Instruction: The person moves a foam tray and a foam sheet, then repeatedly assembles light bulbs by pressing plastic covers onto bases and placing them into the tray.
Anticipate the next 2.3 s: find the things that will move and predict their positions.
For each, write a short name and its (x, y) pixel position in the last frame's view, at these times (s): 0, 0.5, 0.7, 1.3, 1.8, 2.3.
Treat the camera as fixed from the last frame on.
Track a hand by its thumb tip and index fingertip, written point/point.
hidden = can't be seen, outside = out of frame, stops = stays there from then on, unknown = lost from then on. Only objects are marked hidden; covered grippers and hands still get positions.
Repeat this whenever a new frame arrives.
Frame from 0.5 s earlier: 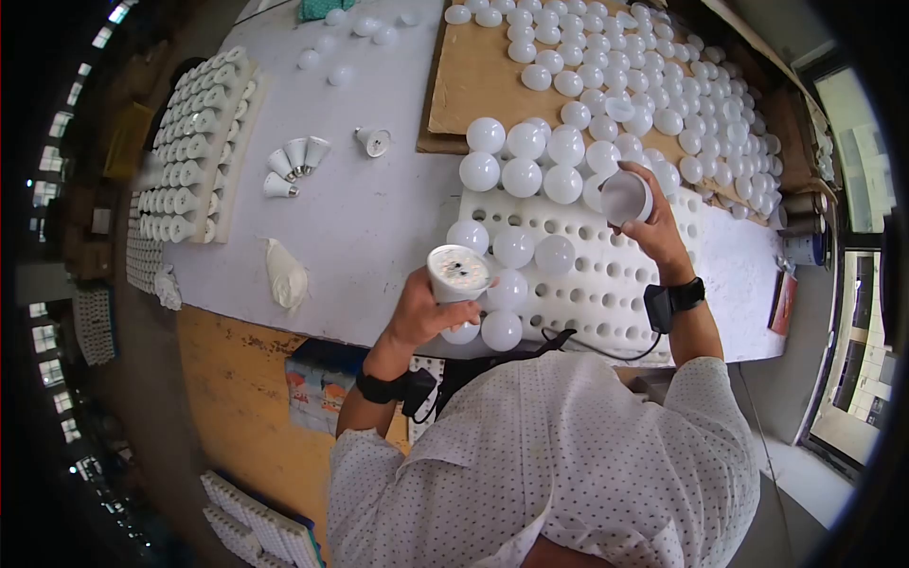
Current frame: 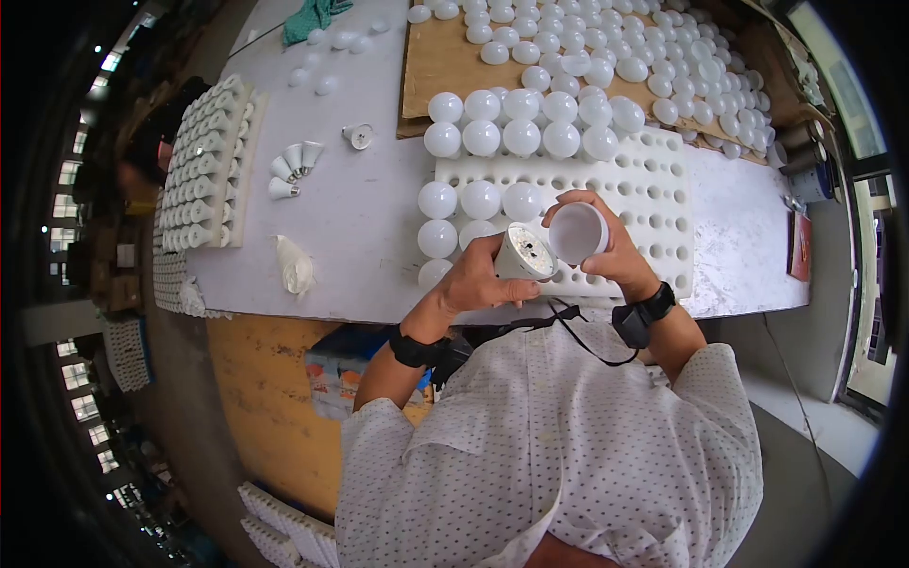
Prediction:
white LED bulb base: (524, 254) (519, 282) (516, 285) (531, 270) hidden hidden
white plastic dome bulb cover: (578, 233) (553, 276) (549, 283) (573, 259) (515, 240) (510, 234)
left hand: (539, 288)/(541, 252) (532, 313)/(526, 284) (531, 315)/(523, 281) (512, 299)/(501, 273) (322, 207)/(314, 210) (290, 181)/(286, 204)
right hand: (579, 269)/(558, 197) (548, 318)/(525, 249) (534, 320)/(510, 260) (553, 285)/(553, 241) (518, 246)/(500, 213) (526, 61)/(514, 42)

